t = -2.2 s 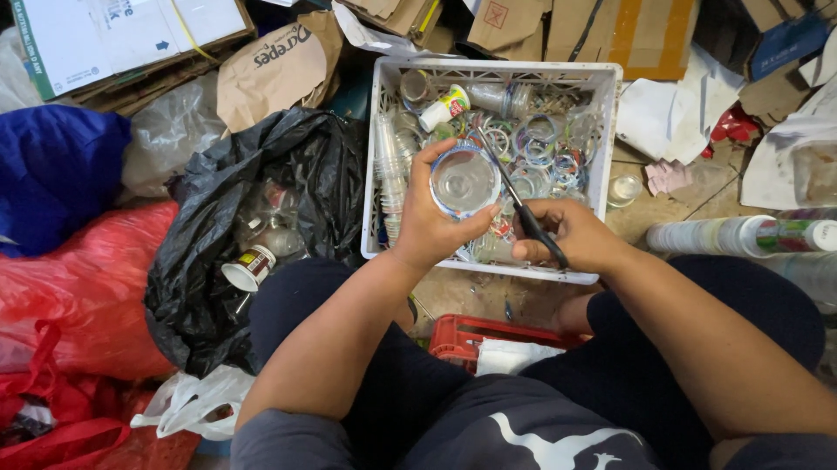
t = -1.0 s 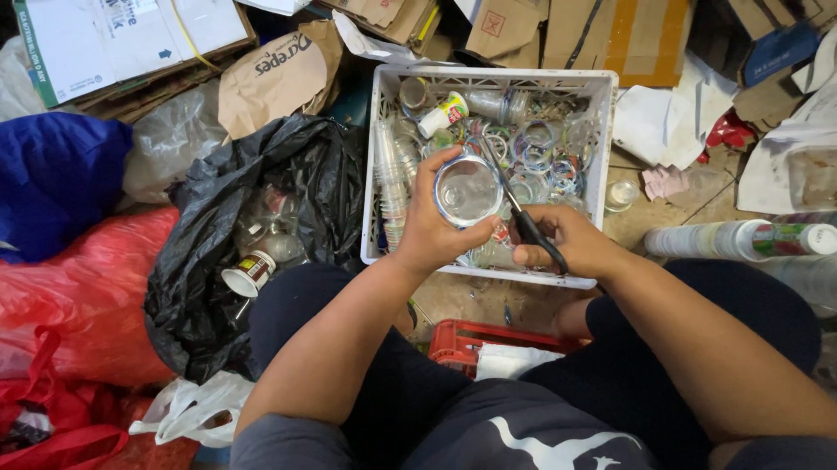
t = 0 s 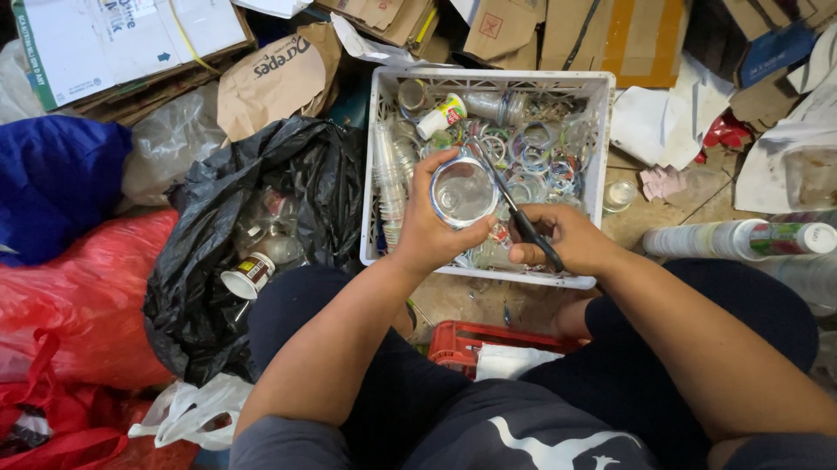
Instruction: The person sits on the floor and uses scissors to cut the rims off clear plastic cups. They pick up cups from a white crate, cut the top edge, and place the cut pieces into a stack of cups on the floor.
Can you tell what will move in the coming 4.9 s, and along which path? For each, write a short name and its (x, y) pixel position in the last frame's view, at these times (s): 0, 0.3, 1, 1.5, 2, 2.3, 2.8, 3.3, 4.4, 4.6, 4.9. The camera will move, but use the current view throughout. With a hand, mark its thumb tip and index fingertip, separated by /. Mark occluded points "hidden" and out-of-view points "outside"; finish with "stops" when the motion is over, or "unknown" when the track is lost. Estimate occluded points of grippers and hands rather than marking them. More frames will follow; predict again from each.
black-handled scissors: (514, 210) (514, 210) (514, 209) (510, 212) (512, 209) (514, 211) (551, 170) (550, 172) (510, 215) stops
clear plastic cup with blue rim: (464, 192) (462, 191) (463, 190) (457, 191) (460, 192) (462, 195) (493, 212) (502, 215) (461, 189) stops
left hand: (493, 222)/(452, 153) (489, 223)/(447, 152) (490, 223)/(450, 155) (486, 225)/(447, 148) (498, 225)/(447, 157) (493, 224)/(448, 154) (508, 252)/(492, 167) (514, 258)/(503, 172) (491, 222)/(450, 146) (495, 223)/(451, 148) (500, 226)/(451, 152)
right hand: (513, 259)/(517, 242) (515, 261)/(518, 243) (516, 260)/(518, 244) (514, 262)/(519, 246) (512, 261)/(517, 246) (514, 259)/(517, 245) (523, 210)/(527, 202) (520, 215)/(531, 197) (499, 265)/(502, 240) stops

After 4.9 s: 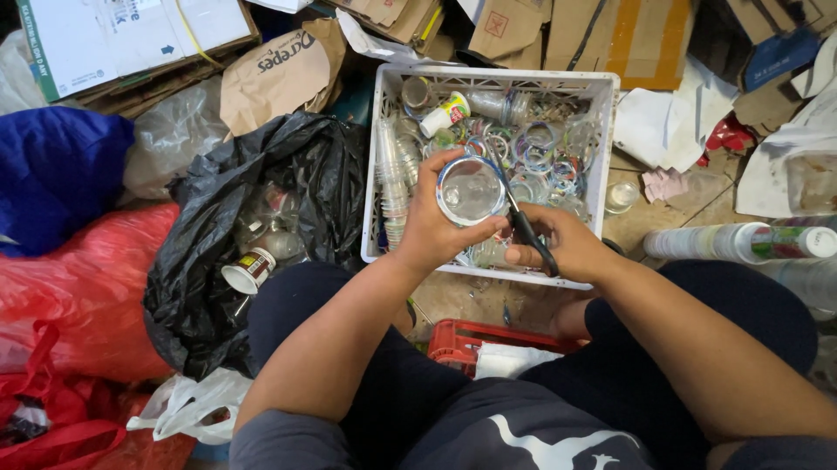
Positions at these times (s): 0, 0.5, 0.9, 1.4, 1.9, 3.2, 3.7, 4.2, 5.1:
black-handled scissors: (517, 213) (519, 210) (521, 209) (542, 177) (563, 159) (540, 174) (546, 175) (543, 176) (511, 188)
clear plastic cup with blue rim: (471, 191) (464, 189) (462, 185) (493, 211) (505, 197) (490, 214) (485, 217) (459, 187) (431, 172)
left hand: (504, 225)/(456, 150) (495, 224)/(455, 149) (487, 226)/(460, 149) (515, 254)/(491, 177) (488, 203)/(491, 167) (507, 239)/(475, 195) (494, 245)/(494, 175) (486, 218)/(461, 158) (460, 200)/(431, 137)
right hand: (504, 259)/(509, 238) (518, 261)/(522, 243) (519, 259)/(525, 241) (517, 217)/(530, 216) (527, 201)/(539, 192) (505, 218)/(517, 200) (508, 223)/(515, 200) (508, 218)/(518, 199) (506, 242)/(503, 205)

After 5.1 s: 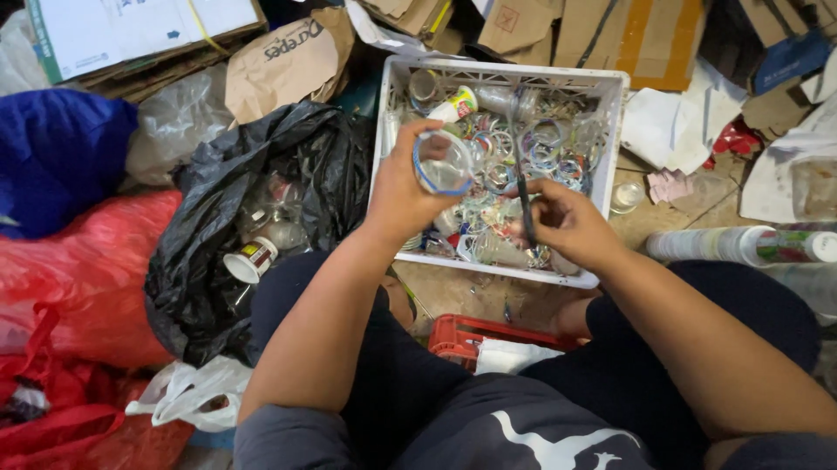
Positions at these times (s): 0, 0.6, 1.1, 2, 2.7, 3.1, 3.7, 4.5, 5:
black-handled scissors: (522, 183) (496, 198) (496, 197) (498, 194) (503, 192) (501, 190) (521, 186) stops
clear plastic cup with blue rim: (442, 163) (432, 154) (433, 156) (434, 158) (436, 159) (436, 159) (458, 173) stops
left hand: (471, 192)/(443, 128) (447, 181)/(426, 115) (445, 182)/(424, 120) (448, 187)/(426, 128) (450, 187)/(420, 135) (454, 187)/(429, 135) (461, 219)/(459, 156) (456, 215)/(461, 152) (450, 216)/(458, 154)
right hand: (515, 237)/(512, 199) (516, 244)/(513, 204) (518, 239)/(513, 200) (520, 234)/(515, 198) (524, 231)/(518, 192) (529, 225)/(520, 191) (545, 239)/(539, 185) stops

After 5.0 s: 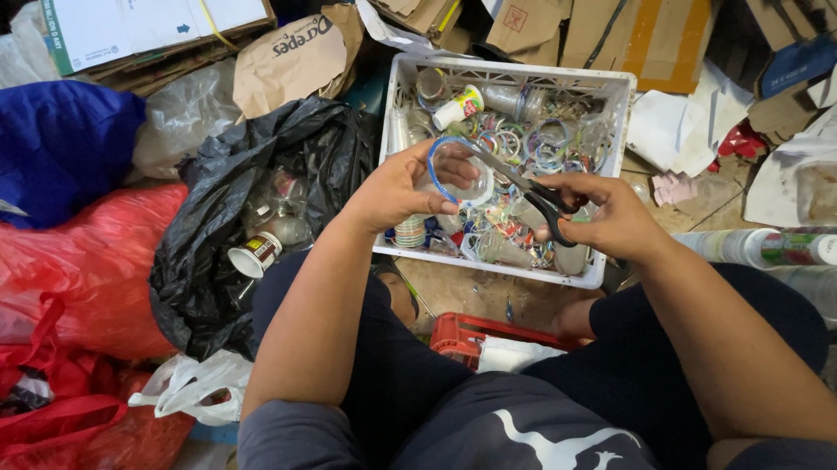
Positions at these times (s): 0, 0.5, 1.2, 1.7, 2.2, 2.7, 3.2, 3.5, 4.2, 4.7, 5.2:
black-handled scissors: (527, 185) (528, 186) (557, 159) (614, 122) outside (748, 456) (700, 409) (706, 408) (699, 406) (806, 285) (506, 199)
clear plastic cup with blue rim: (460, 172) (459, 174) (478, 146) (526, 136) outside (711, 438) (683, 416) (687, 407) (688, 398) hidden hidden
left hand: (454, 214)/(463, 151) (452, 216)/(463, 153) (485, 187)/(479, 125) (537, 160)/(496, 103) (569, 151)/(575, 119) (582, 170)/(583, 149) (585, 195)/(590, 175) (605, 225)/(616, 195) (690, 408)/(722, 389) (654, 267)/(680, 233) (472, 196)/(470, 167)
right hand: (544, 237)/(541, 185) (546, 238)/(541, 185) (541, 192)/(551, 157) (570, 157)/(588, 136) outside (731, 468)/(760, 459) (691, 435)/(717, 431) (695, 433)/(716, 431) (688, 416)/(711, 417) (744, 335)/(758, 273) (492, 236)/(497, 197)

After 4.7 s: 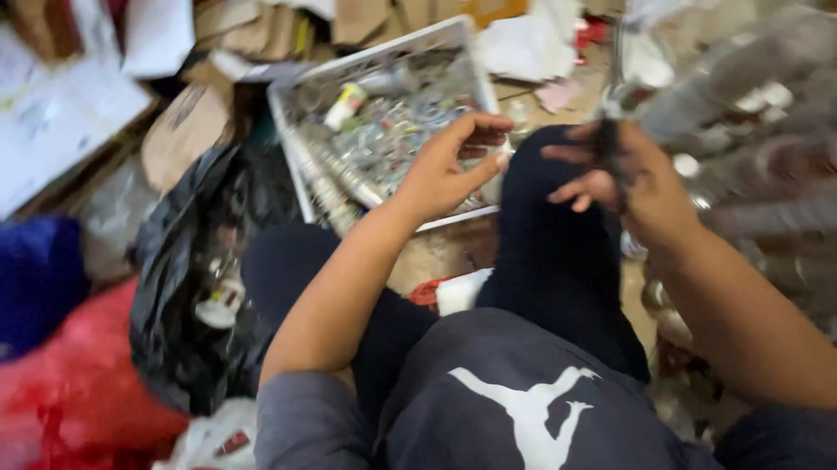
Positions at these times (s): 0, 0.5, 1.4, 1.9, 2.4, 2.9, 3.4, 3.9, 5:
black-handled scissors: (609, 131) (379, 164) (382, 219) (399, 177) (401, 141) (410, 161) (380, 139) (396, 158) (391, 92)
clear plastic cup with green rim: hidden hidden hidden (413, 231) (419, 233) (390, 197) (356, 180) (370, 194) (352, 156)
left hand: (499, 165)/(505, 130) (363, 177)/(353, 154) (421, 241)/(416, 241) (426, 242)/(407, 230) (430, 245)/(411, 223) (408, 207)/(386, 185) (378, 191)/(345, 170) (387, 204)/(357, 183) (373, 186)/(332, 121)
right hand: (586, 190)/(580, 138) (377, 198)/(375, 166) (399, 242)/(395, 228) (410, 196)/(401, 185) (407, 176)/(408, 161) (420, 183)/(416, 171) (377, 178)/(383, 160) (393, 182)/(402, 174) (373, 147)/(383, 124)

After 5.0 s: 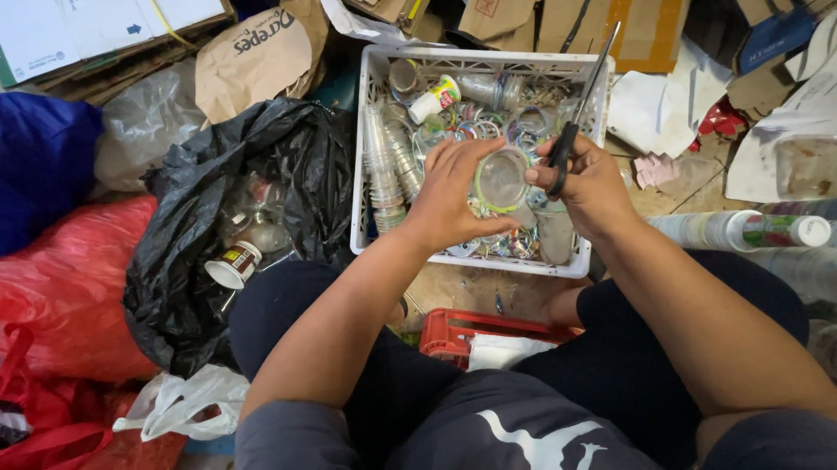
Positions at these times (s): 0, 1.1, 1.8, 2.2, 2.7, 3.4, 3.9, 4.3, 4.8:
black-handled scissors: (573, 124) (506, 181) (508, 179) stops
clear plastic cup with green rim: (502, 180) (451, 146) (458, 153) (455, 150) (454, 151) (457, 151) (459, 156) (456, 152) (463, 156)
left hand: (522, 226)/(505, 140) (490, 177)/(434, 116) (493, 182)/(435, 128) (491, 184)/(438, 122) (489, 184)/(440, 122) (487, 188)/(447, 116) (491, 190)/(447, 122) (488, 188)/(445, 117) (491, 192)/(449, 123)
right hand: (526, 177)/(543, 153) (504, 224)/(507, 206) (505, 221)/(507, 207) (510, 221)/(512, 207) stops

